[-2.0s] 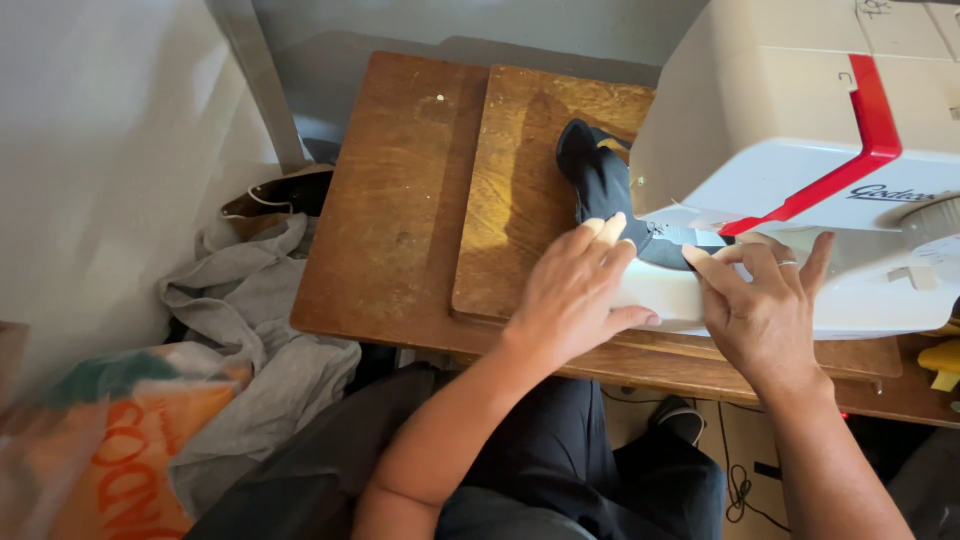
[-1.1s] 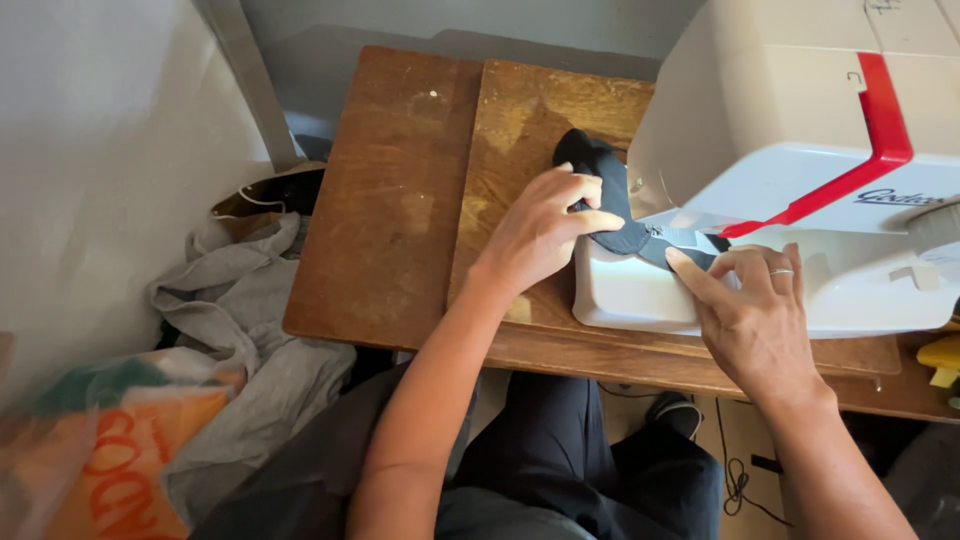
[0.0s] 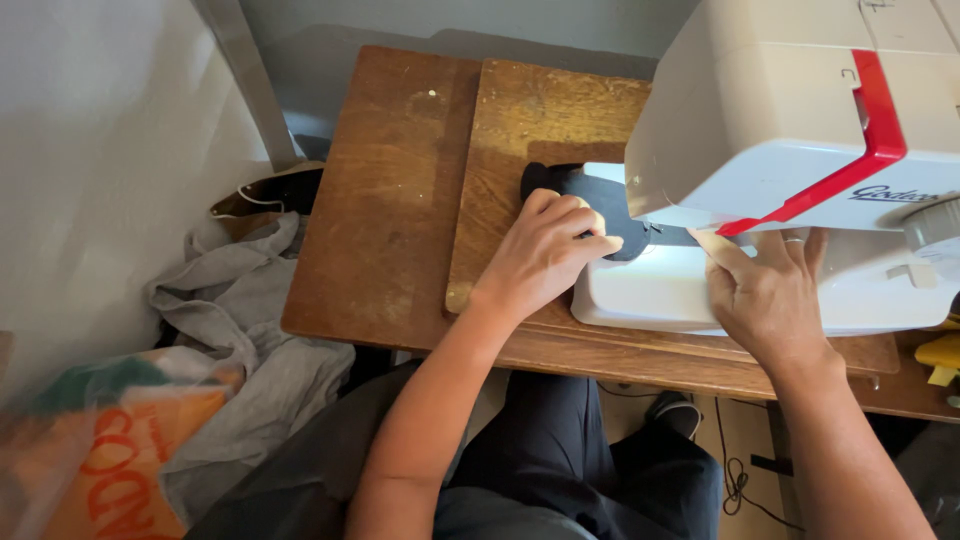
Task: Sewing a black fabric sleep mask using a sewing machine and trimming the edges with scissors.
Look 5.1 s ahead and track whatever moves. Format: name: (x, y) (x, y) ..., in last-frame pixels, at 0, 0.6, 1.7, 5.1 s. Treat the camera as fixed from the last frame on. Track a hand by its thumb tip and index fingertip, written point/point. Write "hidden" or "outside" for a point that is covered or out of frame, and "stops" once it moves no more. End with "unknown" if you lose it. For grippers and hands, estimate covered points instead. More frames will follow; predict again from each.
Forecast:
black fabric sleep mask: (597, 204) (586, 202) (589, 198) (564, 224)
left hand: (579, 234)/(611, 248) (591, 241)/(615, 243) (596, 227)/(618, 237) (582, 189)/(569, 177)

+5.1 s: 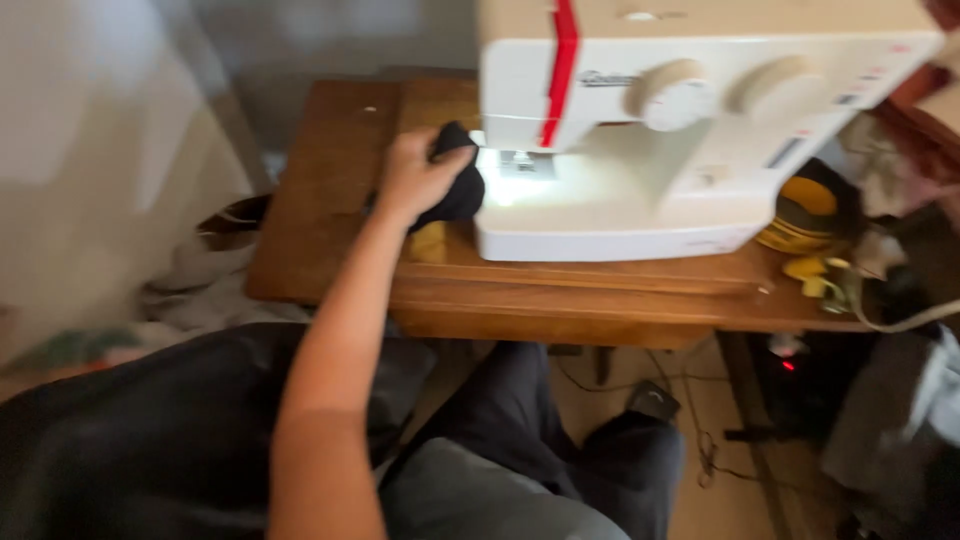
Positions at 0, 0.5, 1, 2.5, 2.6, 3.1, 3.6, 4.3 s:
black fabric sleep mask: (458, 183) (453, 186) (446, 189) (494, 359) (543, 364) (489, 418) (509, 404) (561, 334)
silver metal scissors: hidden hidden hidden (685, 352) (639, 358) (426, 218) stops
left hand: (464, 152)/(456, 146) (464, 160)/(458, 152) (457, 169)/(458, 152) (521, 376)/(516, 368) (559, 370)/(556, 367) (515, 443)/(510, 442) (496, 387)/(521, 398) (544, 325)/(541, 345)

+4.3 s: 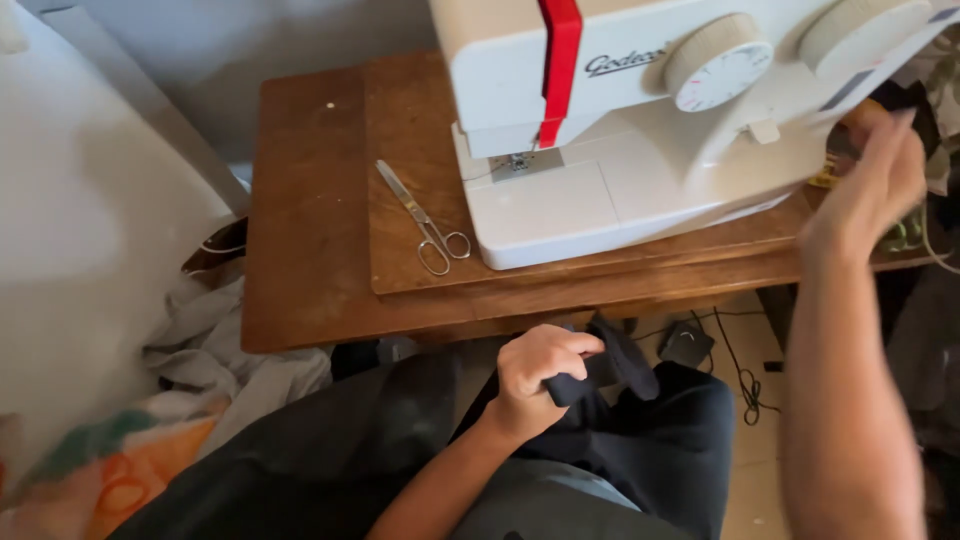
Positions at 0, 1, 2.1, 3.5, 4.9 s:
black fabric sleep mask: (600, 364) (724, 404) (762, 461) outside outside
left hand: (579, 356)/(578, 380) (684, 436)/(651, 431) (781, 457)/(769, 461) outside outside
right hand: (882, 125)/(837, 131) (749, 410)/(753, 393) (733, 532)/(743, 517) outside unknown

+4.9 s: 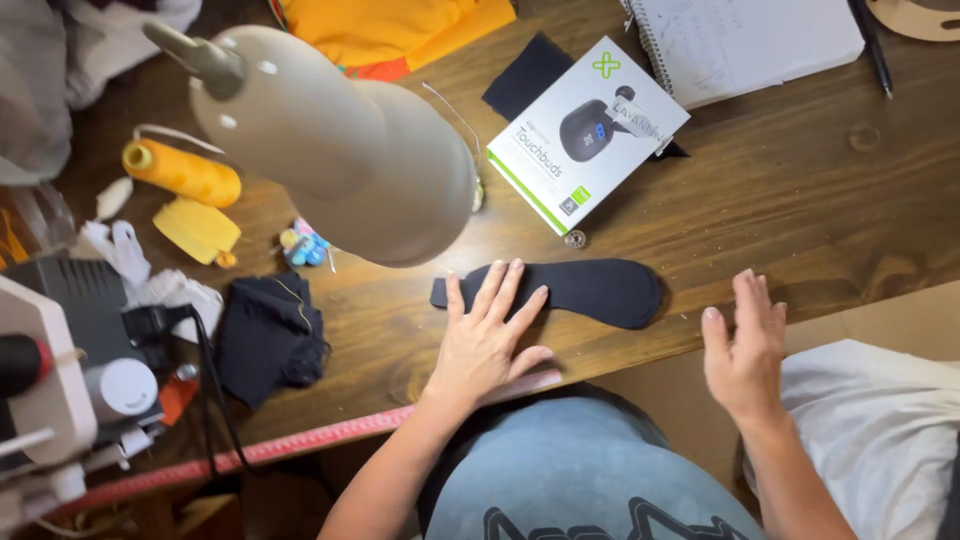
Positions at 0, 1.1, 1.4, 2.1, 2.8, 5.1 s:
left hand: (559, 359)/(553, 294) (627, 388)/(634, 316) (556, 350)/(546, 333) (461, 299)/(454, 301) (392, 418)/(380, 412) outside
right hand: (706, 314)/(732, 278) (646, 304)/(662, 280) (628, 289)/(629, 265) (531, 311)/(520, 293) (489, 337)/(479, 302) unknown

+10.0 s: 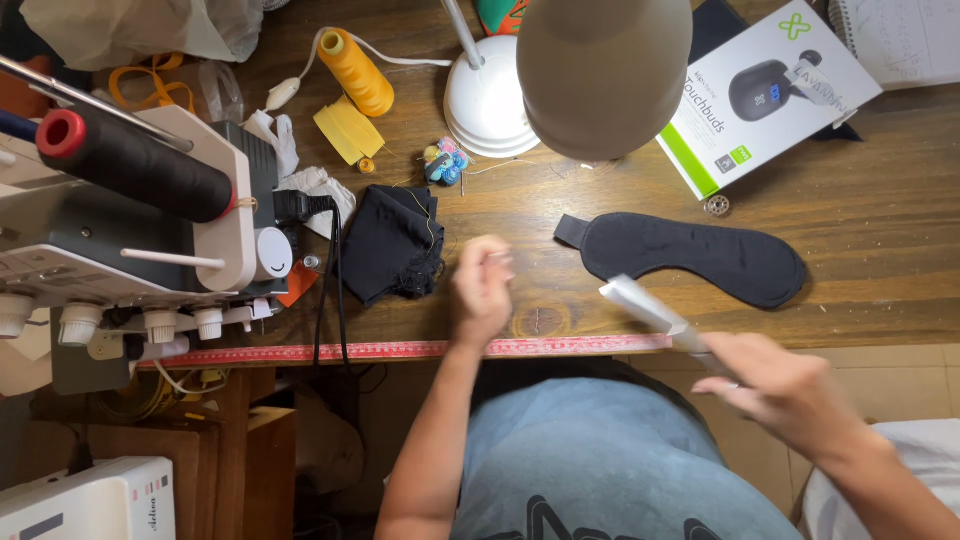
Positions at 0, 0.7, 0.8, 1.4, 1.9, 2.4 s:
black fabric sleep mask: (691, 251) (690, 264) (695, 280) (703, 284) stops
silver metal scissors: (675, 327) outside outside outside hidden hidden
white and green earbuds box: (765, 98) (765, 98) (765, 98) (762, 75) (768, 56) (791, 23)
left hand: (495, 255)/(509, 254) (622, 279)/(597, 238) (617, 298)/(608, 249) (725, 169)/(688, 195) (692, 106)/(673, 144) (699, 26)/(693, 64)
right hand: (702, 393)/(698, 341) (767, 246)/(781, 222) (723, 218)/(760, 193) (887, 87)/(897, 91) (875, 59)/(874, 70) (810, 70)/(837, 51)

